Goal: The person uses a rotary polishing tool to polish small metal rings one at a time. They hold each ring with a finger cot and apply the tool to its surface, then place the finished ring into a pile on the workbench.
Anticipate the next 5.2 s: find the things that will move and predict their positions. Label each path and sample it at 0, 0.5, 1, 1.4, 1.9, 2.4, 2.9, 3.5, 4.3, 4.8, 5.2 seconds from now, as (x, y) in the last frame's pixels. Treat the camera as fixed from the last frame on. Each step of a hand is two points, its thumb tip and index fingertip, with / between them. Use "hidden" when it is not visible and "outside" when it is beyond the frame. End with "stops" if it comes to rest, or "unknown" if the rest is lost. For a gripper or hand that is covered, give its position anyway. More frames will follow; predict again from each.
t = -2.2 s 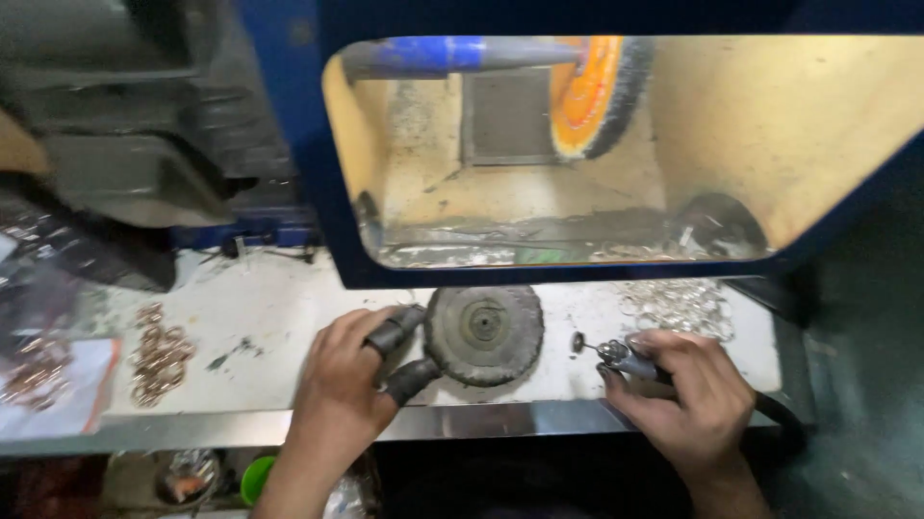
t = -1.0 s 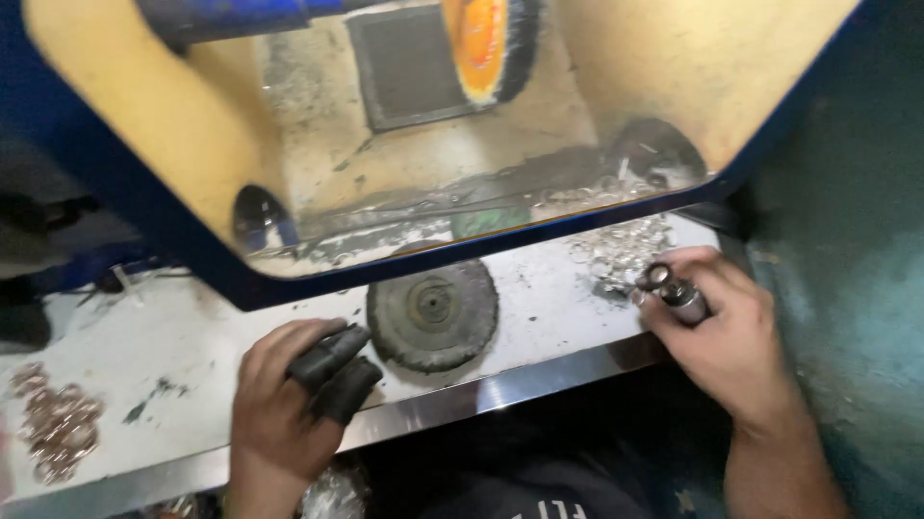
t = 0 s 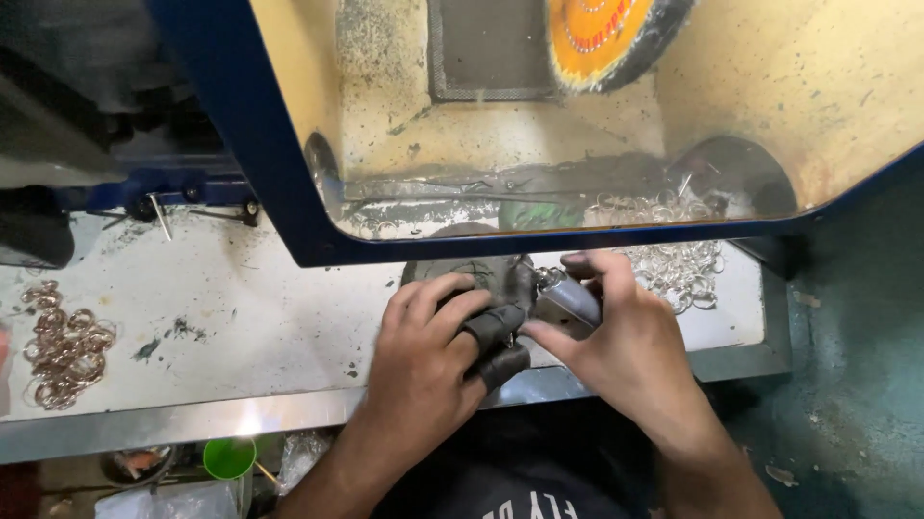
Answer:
grey handheld rotary polishing tool: (566, 303) (594, 264) (598, 265) (595, 327) (565, 330) stops
left hand: (525, 357)/(504, 316) (526, 358)/(495, 329) (518, 355)/(491, 329) (521, 351)/(490, 331) (496, 342)/(485, 336) (498, 343)/(479, 342) (475, 352)/(487, 334) (509, 336)/(502, 320) (485, 345)/(480, 342) (513, 338)/(499, 322) (503, 339)/(497, 331)
right hand: (528, 336)/(574, 262) (571, 266)/(612, 243) (586, 273)/(612, 248) (562, 338)/(598, 314) (540, 346)/(568, 314) stops

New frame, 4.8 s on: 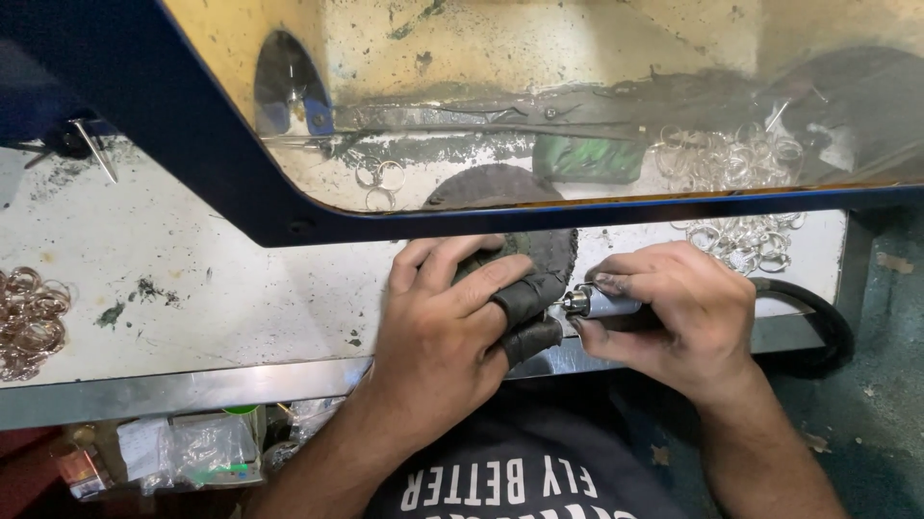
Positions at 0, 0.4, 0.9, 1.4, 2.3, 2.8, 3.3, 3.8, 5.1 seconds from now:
grey handheld rotary polishing tool: (609, 301) (612, 308) (613, 306) (612, 307) (606, 307) (608, 310) (612, 306) (612, 311) (676, 298)
left hand: (544, 319)/(528, 300) (531, 319)/(524, 310) (547, 321)/(533, 304) (543, 317)/(542, 295) (557, 326)/(521, 309) (548, 322)/(512, 315) (556, 325)/(529, 303) (552, 323)/(529, 305) (522, 331)/(502, 314)
right hand: (572, 319)/(612, 280) (576, 325)/(611, 287) (576, 322)/(612, 285) (577, 317)/(612, 286) (570, 320)/(599, 289) (574, 323)/(604, 291) (575, 321)/(611, 284) (575, 323)/(610, 289) (629, 293)/(689, 276)

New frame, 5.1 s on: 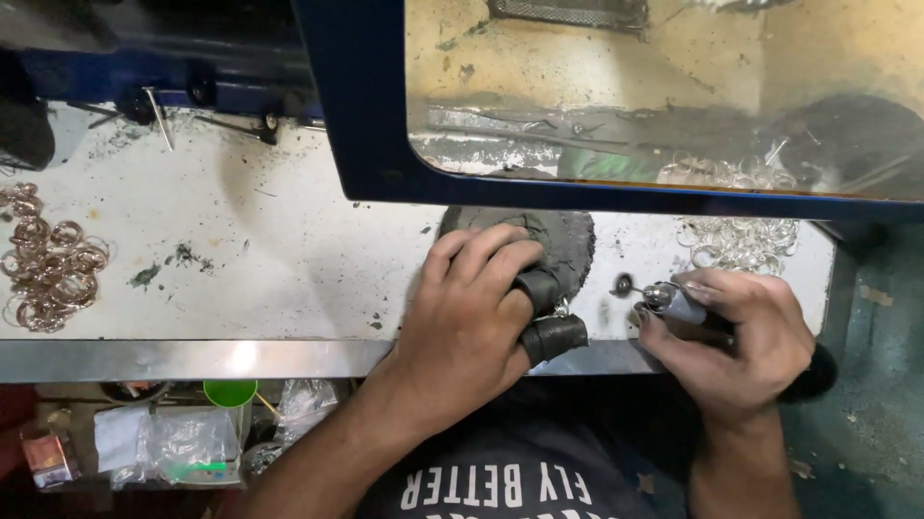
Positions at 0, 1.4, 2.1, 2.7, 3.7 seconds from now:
grey handheld rotary polishing tool: (683, 306) (660, 304) (697, 303) (692, 297) (727, 335)
small silver ring: (562, 308) (525, 292) hidden hidden hidden
left hand: (539, 326)/(522, 306) (485, 291)/(521, 262) (432, 218)/(414, 189) (392, 299)/(341, 236) (426, 264)/(405, 211)
right hand: (639, 300)/(696, 286) (626, 320)/(656, 286) (665, 302)/(715, 283) (680, 282)/(712, 281) (680, 344)/(757, 327)

